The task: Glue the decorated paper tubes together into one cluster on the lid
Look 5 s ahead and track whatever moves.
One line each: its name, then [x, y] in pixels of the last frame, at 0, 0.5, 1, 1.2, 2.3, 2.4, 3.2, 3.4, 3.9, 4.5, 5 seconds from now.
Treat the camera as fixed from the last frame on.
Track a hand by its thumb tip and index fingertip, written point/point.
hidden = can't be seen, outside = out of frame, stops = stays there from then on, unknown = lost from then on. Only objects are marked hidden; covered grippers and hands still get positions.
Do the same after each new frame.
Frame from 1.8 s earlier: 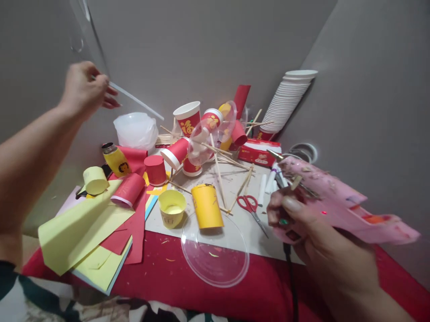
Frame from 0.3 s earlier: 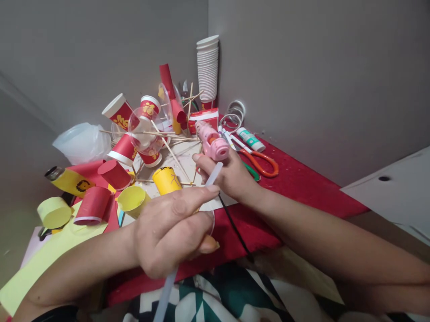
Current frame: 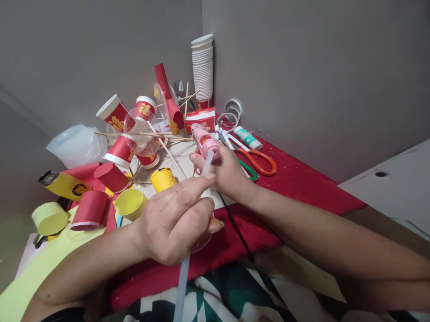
pink hot glue gun: [205, 141] [206, 137] [208, 135] [211, 134] [216, 133] [216, 132] [206, 138] [203, 140] [202, 143] [208, 135] [214, 132]
long translucent glue stick: [190, 238] [196, 239] [203, 242] [205, 242] [195, 237] [192, 234] [196, 225] [194, 227] [192, 233] [200, 214] [173, 219]
left hand: [216, 227]/[207, 207] [219, 222]/[214, 207] [221, 212]/[217, 197] [221, 206]/[219, 189] [213, 187]/[212, 208] [211, 185]/[212, 206] [197, 164]/[204, 174] [196, 164]/[203, 176] [199, 168]/[203, 177] [207, 166]/[203, 177] [226, 183]/[206, 192]
right hand: [185, 155]/[199, 157] [193, 153]/[203, 149] [193, 154]/[203, 145] [194, 149]/[207, 143] [204, 143]/[213, 149] [204, 143]/[212, 150] [202, 149]/[210, 157] [206, 149]/[209, 157] [205, 151]/[205, 153] [206, 145]/[210, 151] [210, 145]/[211, 146]

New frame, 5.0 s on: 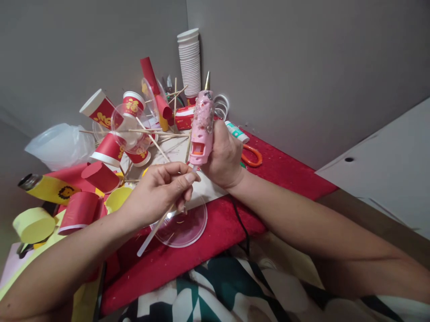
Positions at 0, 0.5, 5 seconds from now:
long translucent glue stick: [165, 214] [174, 211] hidden
pale yellow paper tube with Chinese character: [119, 199] [119, 199] [130, 229]
left hand: [216, 174]/[198, 185] [198, 169]/[197, 176] [123, 228]/[131, 223]

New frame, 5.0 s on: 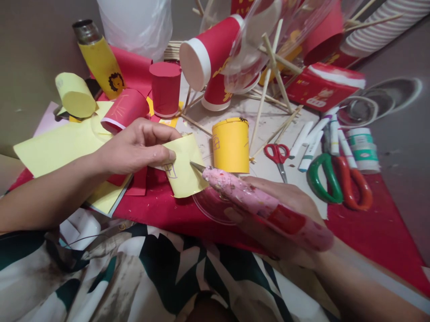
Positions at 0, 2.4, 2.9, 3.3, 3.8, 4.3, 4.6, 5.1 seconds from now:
pink hot glue gun: hidden [291, 292] [385, 212] [427, 177] [391, 177] stops
long translucent glue stick: hidden outside [352, 251] [325, 207] [298, 214] stops
pale yellow paper tube with Chinese character: [185, 165] [185, 177] [183, 173] [227, 168] hidden [341, 211] [327, 225] [378, 192]
left hand: [178, 158]/[188, 159] [171, 164]/[181, 163] [165, 162]/[177, 161] unknown

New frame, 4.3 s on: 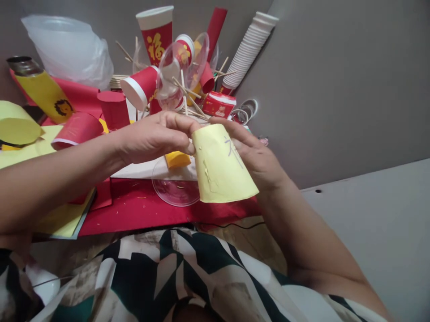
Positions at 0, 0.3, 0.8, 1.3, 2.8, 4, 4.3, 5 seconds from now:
pale yellow paper tube with Chinese character: [223, 165] [221, 174] [245, 156] [232, 163] [207, 167] [191, 163] [190, 162] [193, 165]
left hand: [193, 154]/[202, 149] [198, 158]/[210, 154] [157, 165]/[150, 168] [151, 170]/[147, 172] [177, 172]/[183, 169] [173, 176]/[178, 175] [174, 174]/[177, 174] [170, 175]/[175, 175]
right hand: [223, 141]/[208, 124] [221, 148]/[222, 151] [259, 141]/[264, 143] [243, 149]/[248, 150] [218, 155]/[222, 157] [204, 189]/[214, 143] [200, 181]/[193, 154] [210, 174]/[202, 166]

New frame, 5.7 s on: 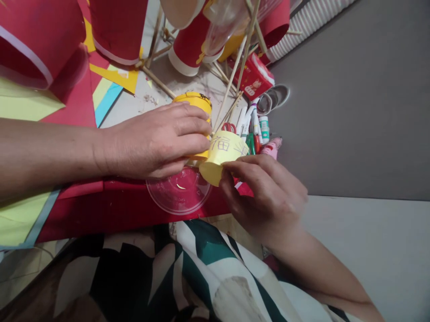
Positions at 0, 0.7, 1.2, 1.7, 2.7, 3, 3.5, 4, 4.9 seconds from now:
pale yellow paper tube with Chinese character: [222, 157] [220, 160] [212, 164] [214, 168] [212, 173] [221, 172] [220, 180] [225, 159] [264, 148]
golden yellow paper tube: [195, 123] [195, 123] [195, 123] [195, 123] [195, 123] [195, 123] [184, 139] [190, 133] [220, 119]
clear round plastic lid: [179, 182] [179, 182] [179, 182] [179, 182] [179, 182] [179, 182] [168, 185] [191, 182] [217, 169]
left hand: [194, 166]/[203, 164] [187, 162]/[203, 163] [182, 153]/[204, 154] [163, 166]/[189, 123] [163, 163]/[183, 121] [165, 160]/[176, 112] [152, 145]/[159, 127] [156, 148]/[165, 128] [172, 137]/[164, 123]
right hand: [223, 171]/[221, 171] [225, 183]/[243, 153] [210, 184]/[204, 153] [208, 187]/[203, 158] [203, 196]/[199, 159] [226, 192]/[263, 148] [214, 209]/[240, 188] [231, 183]/[232, 186] [276, 163]/[275, 165]

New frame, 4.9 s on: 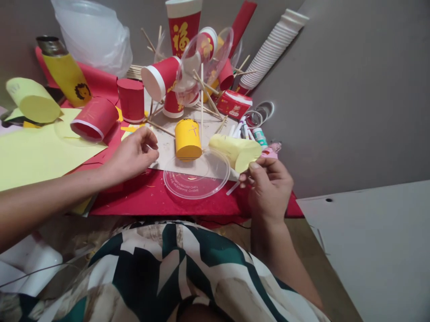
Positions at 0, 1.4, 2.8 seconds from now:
pale yellow paper tube with Chinese character: [236, 152] [245, 142] [166, 147]
golden yellow paper tube: [188, 139] [205, 154] [195, 141]
clear round plastic lid: [196, 170] [188, 180] [178, 178]
left hand: [160, 153]/[156, 146] [170, 157]/[175, 152] [173, 147]/[168, 154]
right hand: [248, 162]/[253, 164] [259, 166]/[264, 164] [179, 163]/[181, 169]

